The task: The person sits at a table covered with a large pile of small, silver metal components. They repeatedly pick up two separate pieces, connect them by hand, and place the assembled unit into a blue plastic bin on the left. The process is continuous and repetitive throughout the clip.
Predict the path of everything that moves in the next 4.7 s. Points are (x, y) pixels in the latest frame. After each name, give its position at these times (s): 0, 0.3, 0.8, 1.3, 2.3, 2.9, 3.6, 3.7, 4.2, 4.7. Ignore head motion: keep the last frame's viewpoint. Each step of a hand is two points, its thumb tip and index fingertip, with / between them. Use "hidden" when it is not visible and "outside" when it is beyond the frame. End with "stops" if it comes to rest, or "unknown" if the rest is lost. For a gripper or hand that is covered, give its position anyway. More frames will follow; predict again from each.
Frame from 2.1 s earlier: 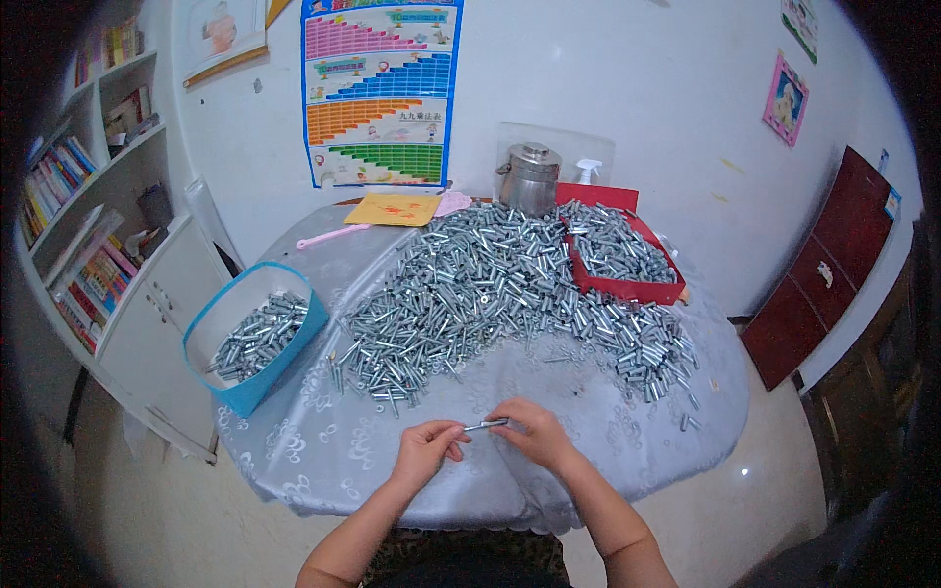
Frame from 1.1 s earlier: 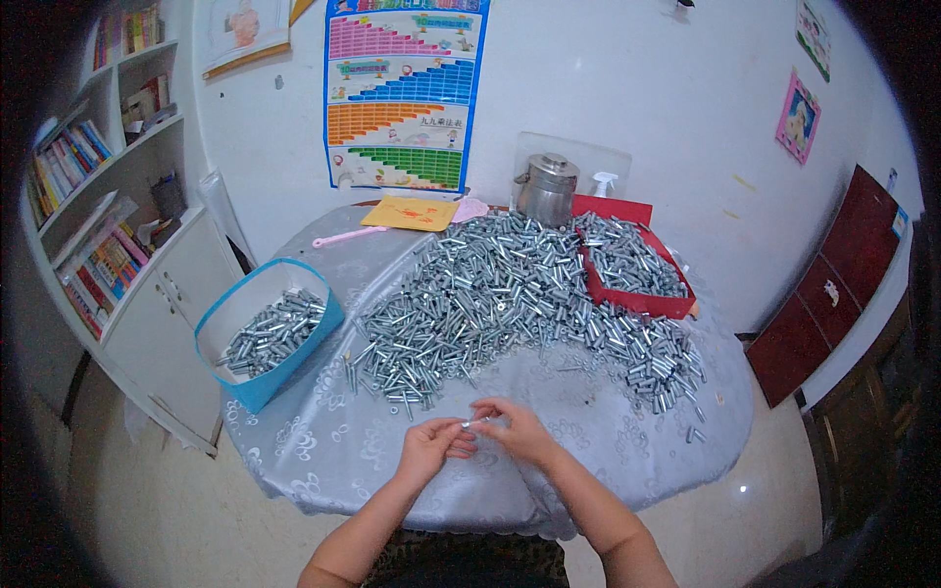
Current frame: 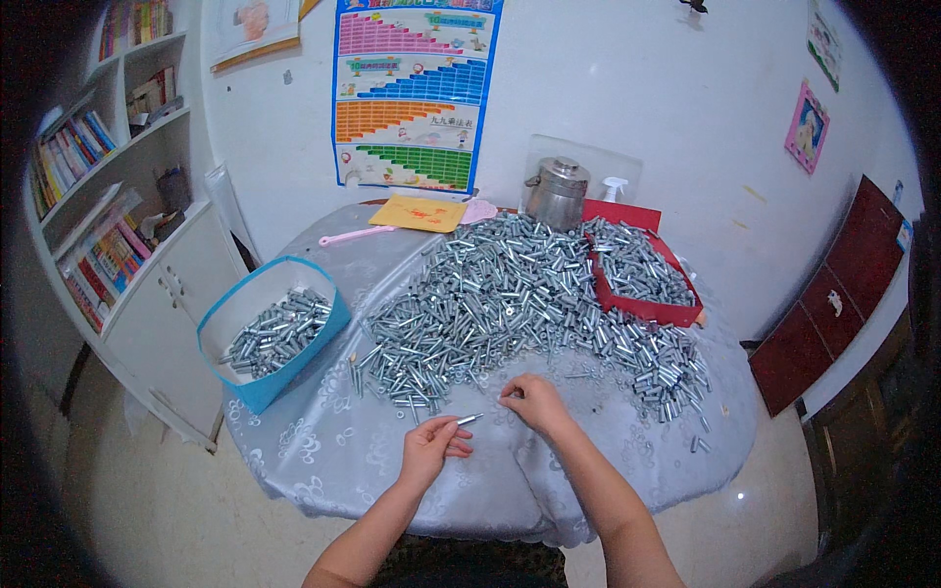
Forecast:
silver metal sleeve: (466, 420) (466, 420) (463, 419) (460, 418) (450, 416) (460, 422) (452, 414) stops
small silver washer: hidden (502, 396) (488, 407) (476, 409) (461, 412) (470, 416) (461, 408) stops
left hand: (453, 424)/(459, 420) (452, 423)/(459, 420) (450, 423)/(457, 419) (445, 420)/(454, 420) (435, 416)/(447, 421) (445, 422)/(455, 430) (438, 419)/(448, 420) stops
right hand: (505, 403)/(508, 393) (505, 399)/(509, 392) (490, 407)/(487, 403) (481, 410)/(478, 408) (469, 418)/(463, 409) (473, 423)/(468, 405) (481, 388)/(482, 380) (477, 390)/(479, 381) stops

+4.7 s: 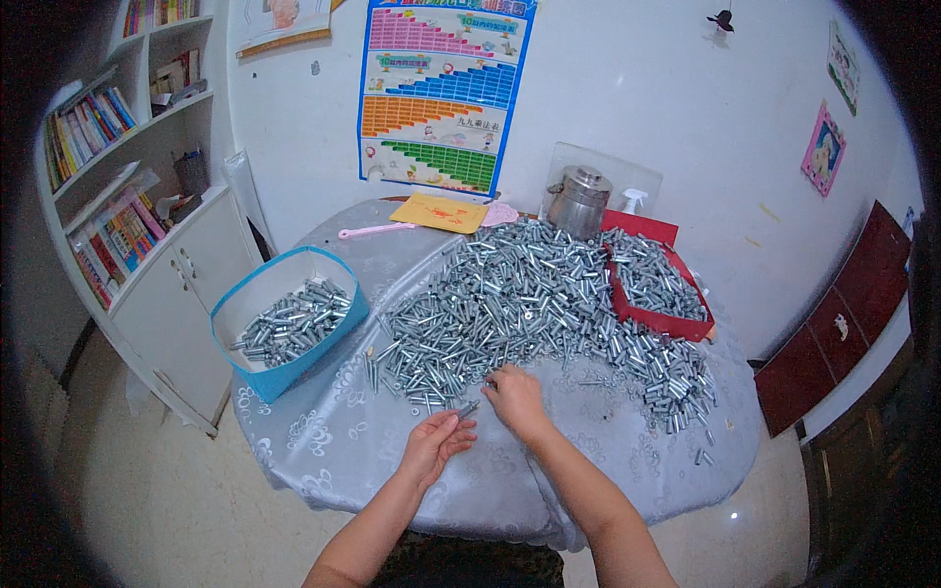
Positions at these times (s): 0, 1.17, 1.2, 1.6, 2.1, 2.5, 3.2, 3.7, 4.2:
small silver nut: (490, 384) (486, 414) (485, 414) (481, 409) (470, 399) hidden hidden hidden hidden
silver threaded bolt: hidden hidden hidden hidden hidden hidden hidden (412, 398) (449, 398)
left hand: (452, 418)/(459, 414) (454, 419)/(459, 421) (454, 419)/(459, 421) (451, 417)/(455, 419) (441, 411)/(444, 410) (318, 322)/(316, 312) (432, 410)/(415, 409) (424, 398)/(421, 398) (453, 404)/(453, 399)
right hand: (487, 391)/(493, 382) (499, 402)/(495, 414) (500, 402)/(496, 415) (499, 403)/(489, 416) (510, 401)/(500, 420) (542, 381)/(526, 398) (533, 387)/(519, 402) (556, 385)/(552, 381) (666, 410)/(664, 402)

